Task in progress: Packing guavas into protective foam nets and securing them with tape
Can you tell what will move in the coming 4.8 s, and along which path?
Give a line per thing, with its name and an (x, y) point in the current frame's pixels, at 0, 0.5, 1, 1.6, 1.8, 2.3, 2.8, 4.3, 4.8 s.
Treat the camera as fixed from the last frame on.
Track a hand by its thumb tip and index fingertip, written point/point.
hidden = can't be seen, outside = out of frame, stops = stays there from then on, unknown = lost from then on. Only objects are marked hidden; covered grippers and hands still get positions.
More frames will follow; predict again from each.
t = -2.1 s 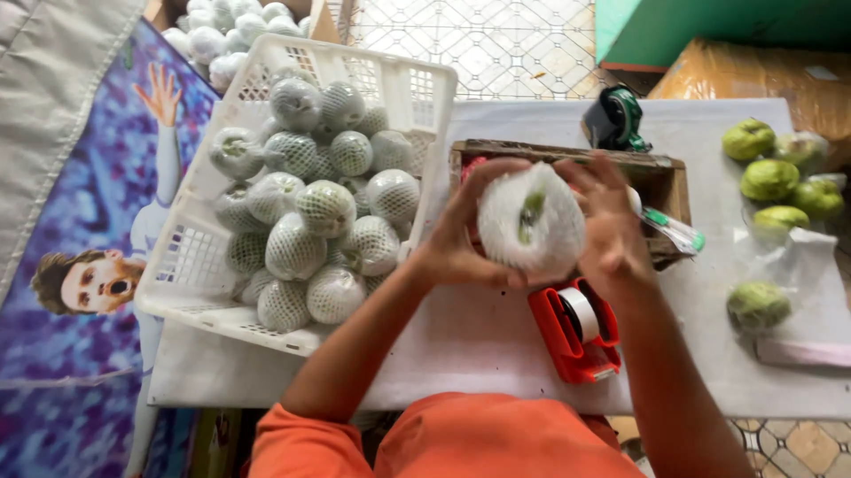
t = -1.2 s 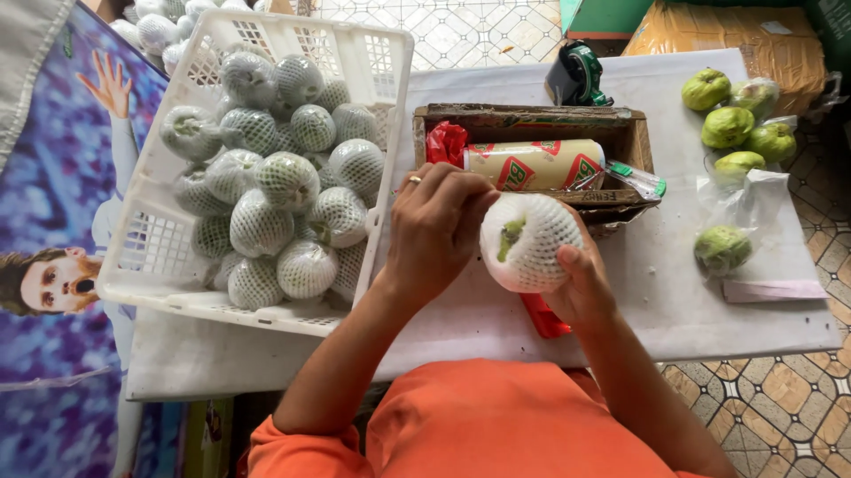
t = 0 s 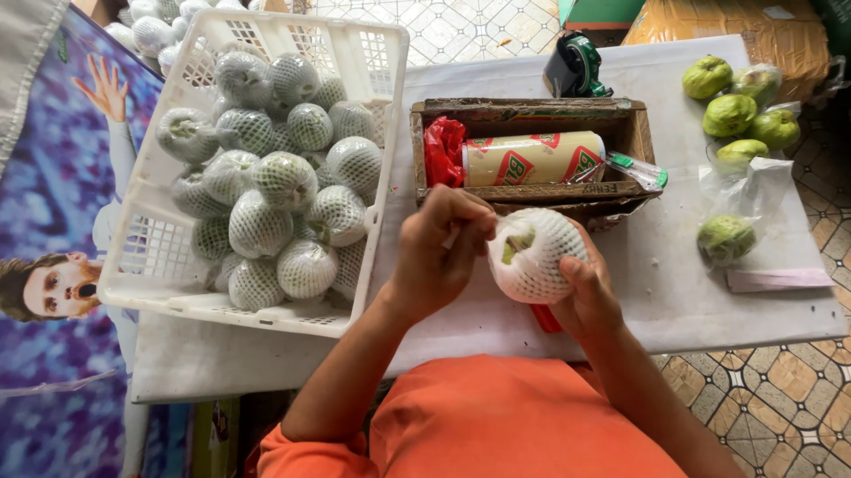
large guava in white foam net and film: (536, 256) (536, 259) (535, 251) (526, 264) (538, 256) (544, 280) (532, 245) (548, 289) (536, 301)
left hand: (485, 214)/(483, 219) (514, 233)/(515, 237) (504, 199)/(512, 198) (488, 227)/(486, 237) (497, 215)/(499, 206) (519, 227)/(541, 223) (495, 190)/(512, 188) (532, 239)/(554, 240) (536, 262)/(555, 257)
right hand: (570, 255)/(554, 217) (564, 257)/(549, 224) (564, 253)/(555, 222) (548, 265)/(547, 228) (550, 269)/(569, 225) (614, 261)/(529, 254) (512, 296)/(578, 229) (587, 243)/(574, 223) (587, 239)/(569, 229)

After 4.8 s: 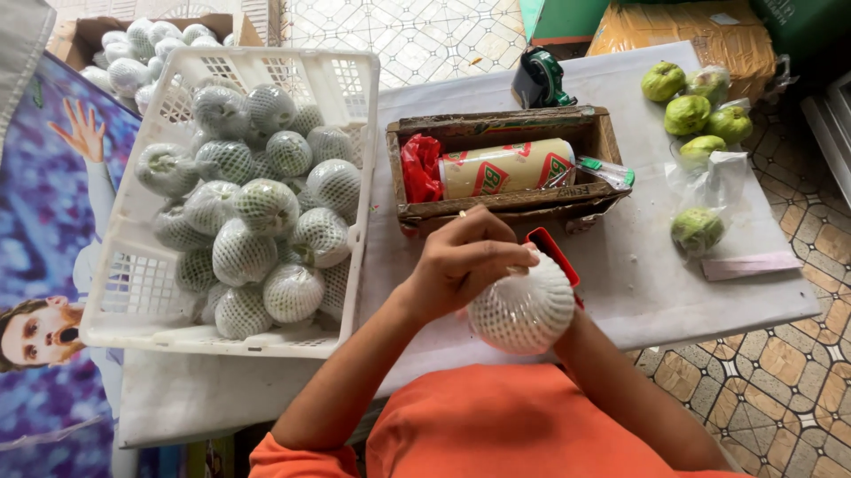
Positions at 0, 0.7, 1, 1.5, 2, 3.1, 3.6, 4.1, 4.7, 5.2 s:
large guava in white foam net and film: (521, 304) (543, 317) (511, 278) (532, 255) (518, 271) (547, 217) (531, 214) (530, 214) (529, 213) (523, 201)
left hand: (514, 264)/(532, 258) (519, 280)/(536, 269) (470, 245)/(484, 241) (509, 253)/(511, 245) (503, 261)/(509, 243) (548, 243)/(525, 210) (536, 237)/(511, 207) (539, 241)/(506, 208) (535, 236)/(507, 206) (502, 211)/(504, 189)
right hand: (566, 241)/(547, 233) (544, 312)/(528, 246) (510, 329)/(525, 244) (499, 293)/(551, 242) (502, 327)/(553, 255) (544, 296)/(549, 313) (552, 294)/(547, 304) (571, 313)/(567, 320) (563, 322)/(557, 329) (564, 319)/(559, 329)

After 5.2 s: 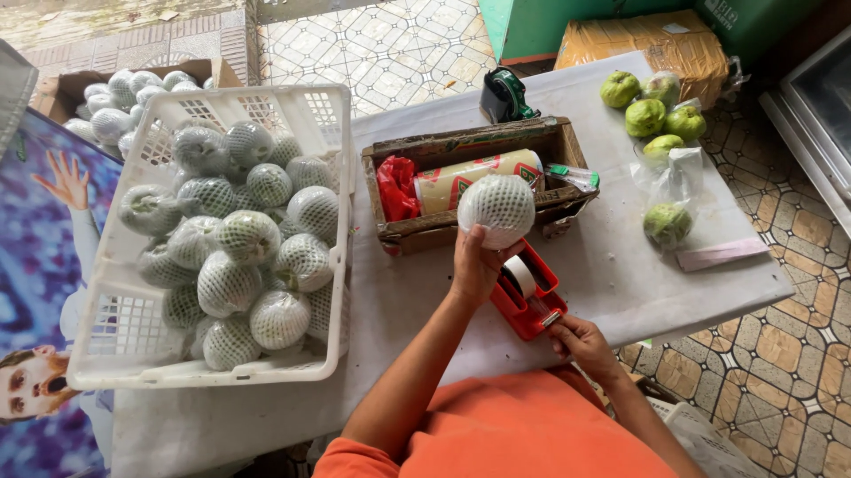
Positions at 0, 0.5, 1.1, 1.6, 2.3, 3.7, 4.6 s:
large guava in white foam net and film: (496, 211) (504, 221) (490, 226) (494, 233) (496, 247) (523, 262) (517, 286)
left hand: (477, 222)/(478, 202) (510, 252)/(474, 195) (520, 261)/(462, 197) (503, 265)/(466, 201) (483, 268)/(464, 215) (504, 275)/(499, 275) (488, 258)/(495, 255)
right hand: (552, 323)/(547, 334) (571, 333)/(557, 320) (507, 264)/(497, 198) (499, 264)/(490, 205) (524, 265)/(508, 208) (535, 297)/(541, 217) (517, 329)/(526, 239)

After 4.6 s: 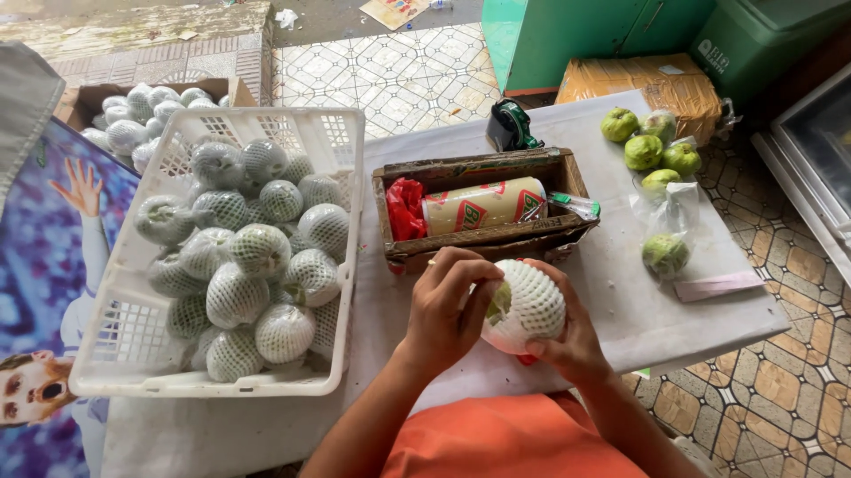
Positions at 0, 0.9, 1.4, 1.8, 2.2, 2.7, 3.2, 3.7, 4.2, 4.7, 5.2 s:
large guava in white foam net and film: (521, 307) (516, 306) (525, 299) (520, 303) (523, 305) (516, 304) (519, 309) (526, 299) (519, 327) (517, 330) (481, 299)
left hand: (494, 278)/(501, 275) (467, 286)/(466, 287) (483, 289)/(494, 278) (474, 268)/(480, 269) (499, 294)/(512, 261) (492, 259)/(492, 254) (490, 285)/(509, 288) (497, 257)/(508, 233) (487, 280)/(500, 267) (486, 276)/(500, 279) (467, 271)/(479, 268)
right hand: (519, 350)/(529, 262) (519, 340)/(531, 264) (521, 339)/(541, 259) (521, 343)/(536, 262) (524, 344)/(537, 265) (535, 330)/(528, 266) (562, 329)/(521, 261) (528, 350)/(553, 267) (555, 349)/(513, 286) (573, 299)/(542, 260) (560, 294)/(542, 285)

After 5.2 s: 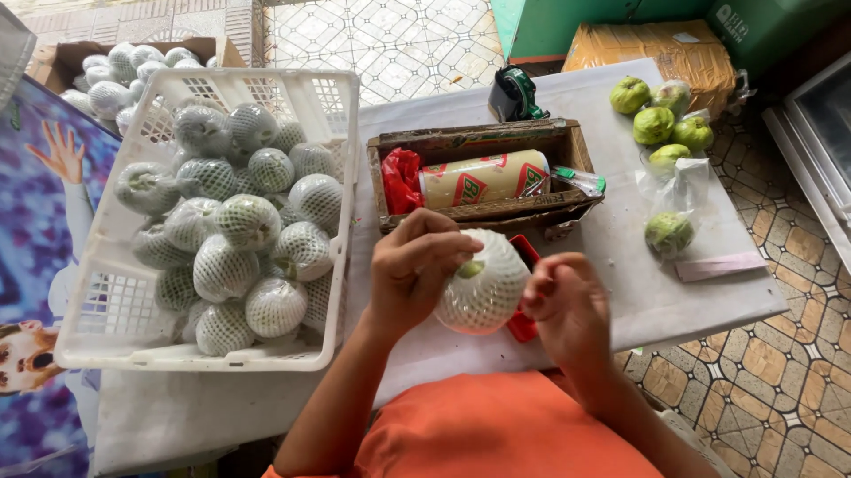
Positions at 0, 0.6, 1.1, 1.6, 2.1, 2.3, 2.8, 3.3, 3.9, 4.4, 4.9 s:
large guava in white foam net and film: (479, 281) (520, 302) (519, 290) (506, 263) (510, 259) (515, 258) (511, 252) (509, 238) (504, 247) (496, 242) (501, 232)
left hand: (465, 252)/(478, 249) (506, 259)/(520, 253) (505, 251)/(517, 246) (470, 238)/(473, 230) (472, 249)/(485, 238) (487, 255)/(491, 233) (484, 236)/(498, 234) (518, 259)/(486, 226) (516, 270)/(481, 234) (504, 261)/(476, 230) (498, 248)/(480, 220)
right hand: (561, 275)/(542, 266) (574, 247)/(555, 244) (566, 243)/(527, 239) (521, 316)/(557, 228) (482, 301)/(556, 258) (485, 299)/(561, 259) (529, 305)/(574, 242) (530, 306)/(534, 313) (553, 325)/(549, 337) (550, 324)/(547, 336) (554, 336)/(548, 341)

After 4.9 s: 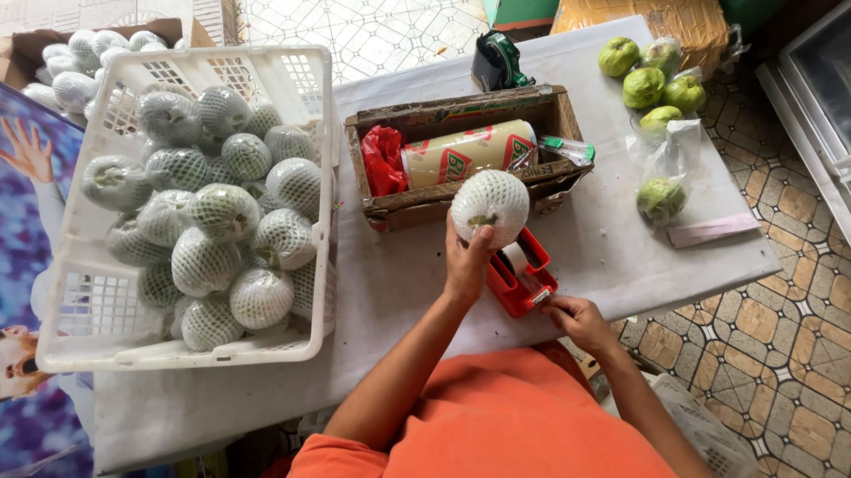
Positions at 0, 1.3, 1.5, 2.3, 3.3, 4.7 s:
large guava in white foam net and film: (489, 208) (490, 209) (486, 211) (459, 213) (433, 218) (290, 115)
left hand: (487, 225)/(469, 198) (509, 246)/(470, 184) (487, 231)/(467, 186) (443, 230)/(428, 189) (423, 246)/(400, 206) (241, 258)/(186, 248)
right hand: (548, 310)/(543, 315) (492, 237)/(473, 179) (487, 241)/(465, 183) (478, 229)/(470, 177) (450, 228)/(441, 182) (458, 232)/(440, 215)

